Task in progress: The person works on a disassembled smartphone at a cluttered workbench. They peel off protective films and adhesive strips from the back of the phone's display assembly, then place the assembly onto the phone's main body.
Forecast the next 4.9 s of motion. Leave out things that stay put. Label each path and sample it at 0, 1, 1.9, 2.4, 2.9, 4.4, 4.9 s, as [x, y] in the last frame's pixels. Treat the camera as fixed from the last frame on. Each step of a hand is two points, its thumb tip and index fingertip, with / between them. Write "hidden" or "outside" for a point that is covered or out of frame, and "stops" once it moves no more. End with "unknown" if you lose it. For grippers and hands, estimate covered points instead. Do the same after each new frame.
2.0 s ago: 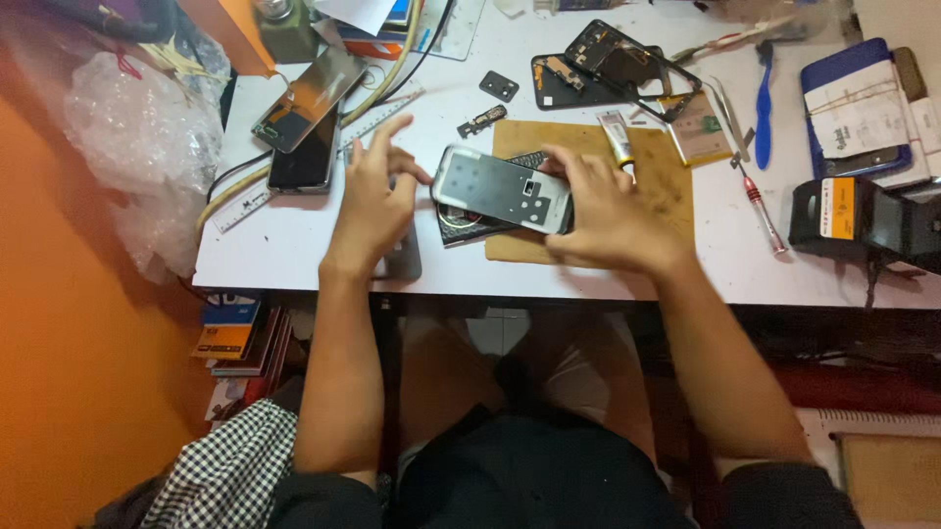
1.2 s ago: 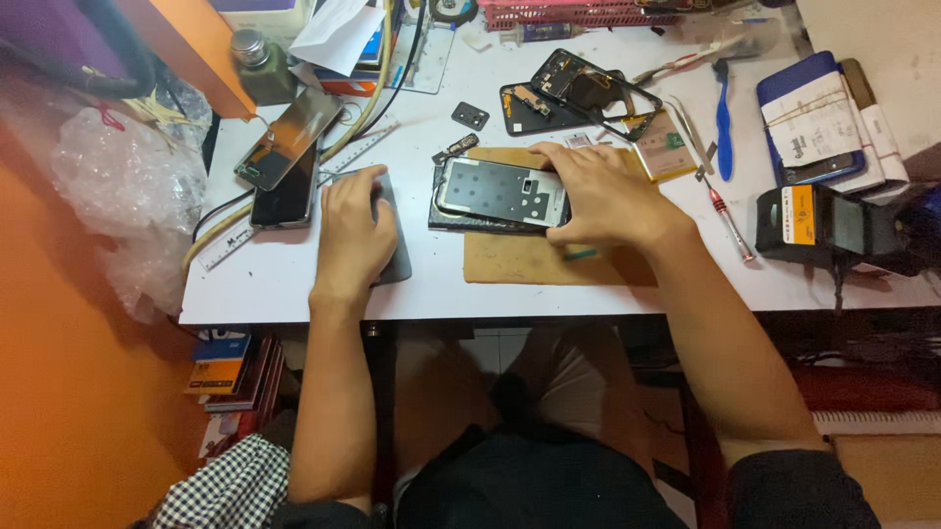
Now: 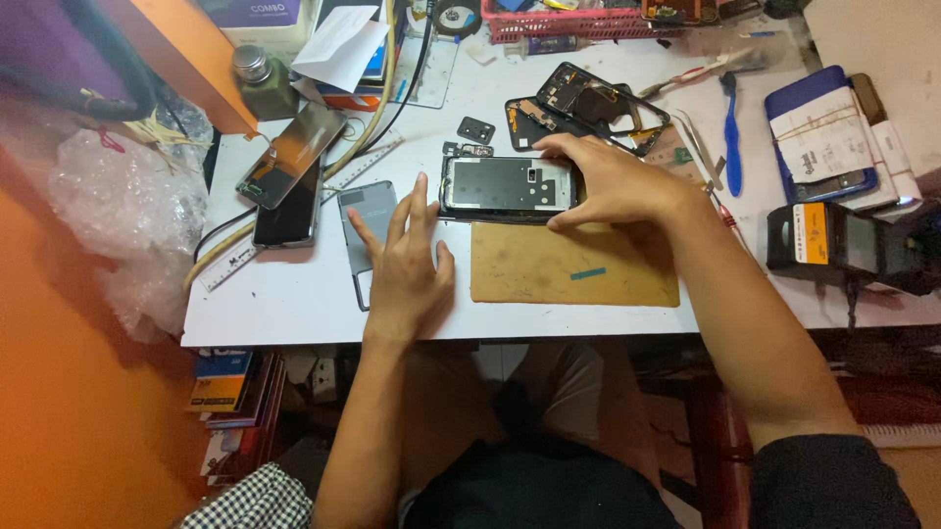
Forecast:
display assembly with orange flex cable: hidden outside [588, 155] [454, 273] [434, 267] [422, 270] [421, 276]
gray phone back cover: [368, 235] [368, 235] [368, 235] [368, 235] [368, 235] [337, 240] [341, 225]
red protective film: hidden hidden hidden [477, 309] [450, 307] [438, 308] [438, 312]
left hand: [439, 248]/[420, 176] [418, 236]/[400, 186] [378, 246]/[380, 221] [363, 286]/[363, 255] [396, 319]/[368, 262] [361, 296]/[347, 259] [349, 280]/[352, 260]
right hand: [553, 233]/[539, 150] outside [617, 169]/[626, 166] [469, 286]/[479, 274] [445, 290]/[458, 280] [450, 291]/[464, 250] [449, 296]/[454, 255]

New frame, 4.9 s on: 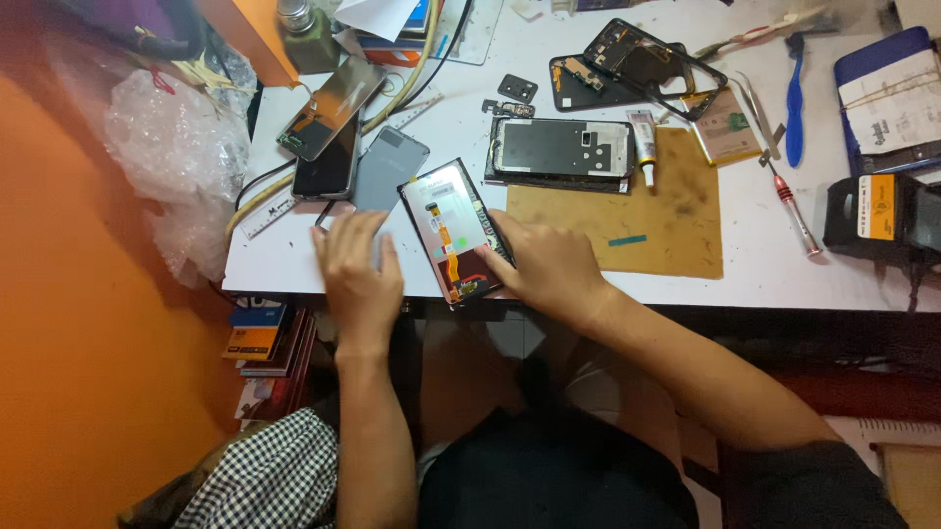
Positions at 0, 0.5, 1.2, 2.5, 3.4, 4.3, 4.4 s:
small metal blade: [779, 134] [779, 134] [779, 134] [776, 147] [436, 199] [420, 193] [419, 192]
left hand: [384, 233]/[387, 214] [423, 242]/[413, 209] [442, 238]/[423, 201] [439, 238]/[417, 204] [460, 251]/[431, 211] [455, 253]/[441, 233] [455, 253]/[441, 234]
right hand: [483, 253]/[489, 213] [753, 118]/[750, 107] [791, 139]/[793, 119] [781, 142]/[772, 140] [459, 196]/[455, 192] [444, 194]/[442, 190] [444, 194]/[442, 191]

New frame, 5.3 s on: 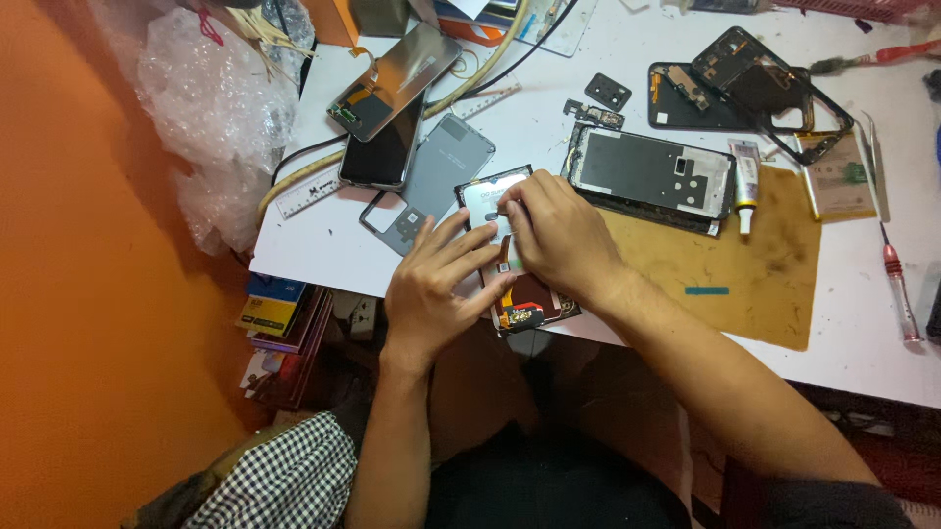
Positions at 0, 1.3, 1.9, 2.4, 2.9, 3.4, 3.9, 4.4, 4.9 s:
small metal blade: [500, 213] [500, 217] [502, 212] [496, 208] [493, 209] [529, 182] [727, 322] [747, 333] [637, 292]
small black tape piece: [491, 216] hidden hidden hidden hidden [517, 193] [708, 319] [719, 334] [719, 332]
left hand: [515, 274]/[503, 250] [514, 276]/[499, 253] [512, 273]/[499, 251] [509, 275]/[498, 252] [511, 276]/[496, 254] [509, 274]/[498, 252] [486, 282]/[502, 263] [524, 337]/[516, 317] [524, 355]/[527, 335]
right hand: [509, 206]/[511, 207] [491, 222]/[500, 210] [506, 228]/[504, 207] [507, 226]/[502, 204] [510, 232]/[506, 203] [535, 206]/[534, 180] [738, 323]/[725, 318] [729, 327]/[727, 309] [582, 265]/[575, 256]

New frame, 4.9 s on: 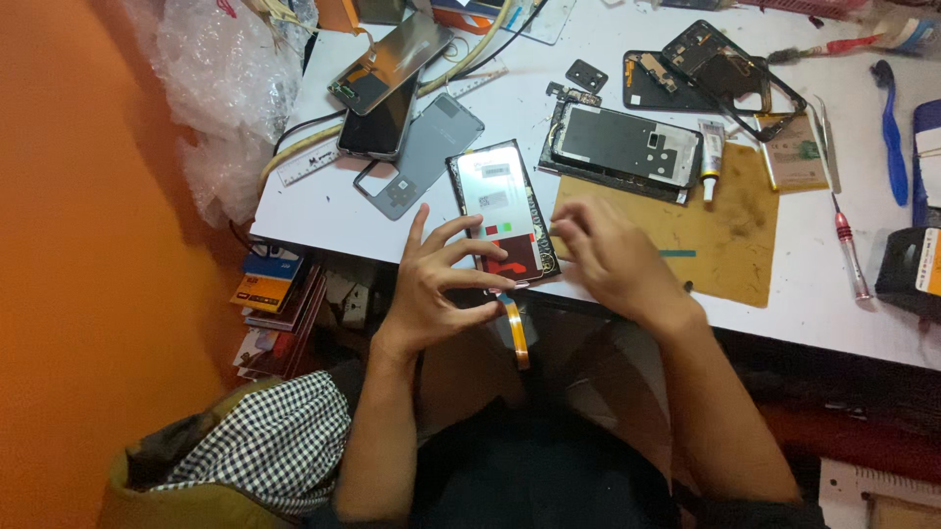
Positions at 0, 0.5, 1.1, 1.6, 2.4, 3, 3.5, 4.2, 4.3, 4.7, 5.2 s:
small metal blade: [612, 251] [521, 218] [523, 219] [520, 220] hidden hidden [519, 226] [516, 241] [517, 241] hidden hidden
small red and green sticker: [498, 228] [498, 228] [498, 228] [493, 230] [493, 230] [494, 229] [494, 229] [498, 234] [501, 234] [510, 232] [524, 228]
right hand: [562, 223]/[556, 218] [521, 216]/[530, 207] [519, 214]/[527, 208] [508, 229]/[518, 214] [509, 230]/[517, 220] [499, 231]/[512, 223] [511, 241]/[512, 226] [516, 246]/[502, 234] [515, 245]/[499, 232] [516, 246]/[498, 238] [524, 253]/[496, 244]

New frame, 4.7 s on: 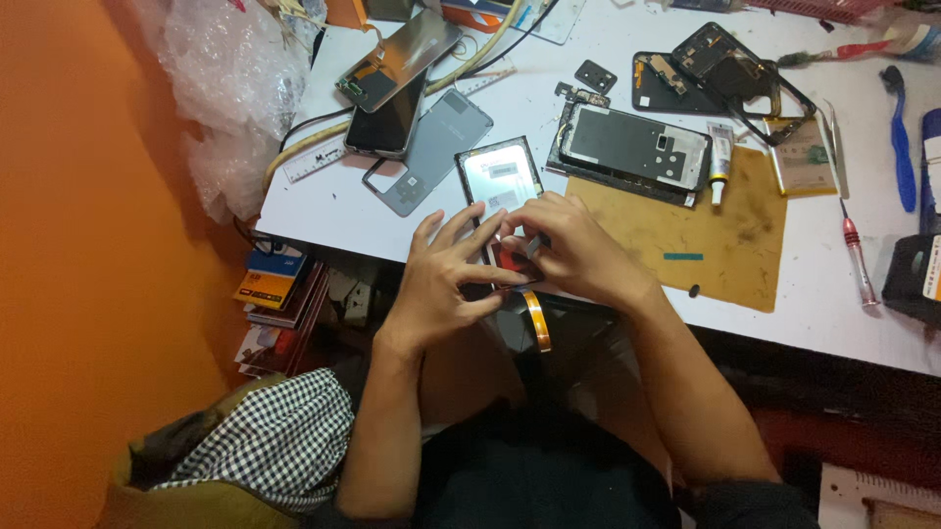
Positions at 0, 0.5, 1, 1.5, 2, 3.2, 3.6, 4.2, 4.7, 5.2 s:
small metal blade: hidden hidden hidden hidden hidden hidden hidden hidden [556, 224] [530, 238]
small red and green sticker: [517, 232] [531, 229] [547, 226] [599, 288] stops
left hand: [504, 295]/[519, 282] [509, 294]/[521, 282] [511, 294]/[523, 279] [515, 297]/[525, 266] [515, 301]/[529, 285] [524, 284]/[527, 262] [525, 284]/[528, 260] [524, 284]/[527, 262] [527, 282]/[526, 238] [520, 275]/[514, 219]
right hand: [522, 247]/[505, 239] [530, 254]/[503, 245] [556, 228]/[545, 229] [639, 272]/[633, 259] [563, 213]/[568, 218] [553, 218]/[562, 218] [550, 218]/[564, 217] [550, 221]/[563, 216] [543, 233]/[559, 220] [537, 249]/[553, 238]

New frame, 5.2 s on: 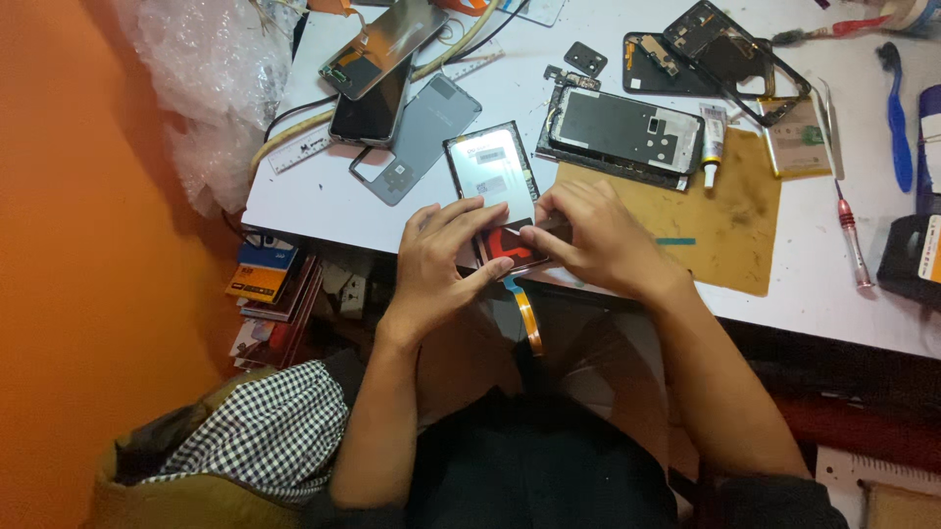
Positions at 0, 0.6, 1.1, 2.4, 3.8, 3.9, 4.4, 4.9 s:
small metal blade: [519, 225] hidden hidden hidden [551, 266] stops
red protective film: [513, 245] [523, 259] [528, 252] [633, 215] stops
left hand: [510, 262]/[503, 206] [503, 266]/[516, 244] [496, 253]/[519, 237] [522, 276]/[525, 257] [522, 289]/[526, 268] stops
right hand: [527, 236]/[542, 224] [549, 246]/[562, 236] [552, 240]/[568, 233] [567, 248]/[573, 242] [555, 256]/[566, 249] stops

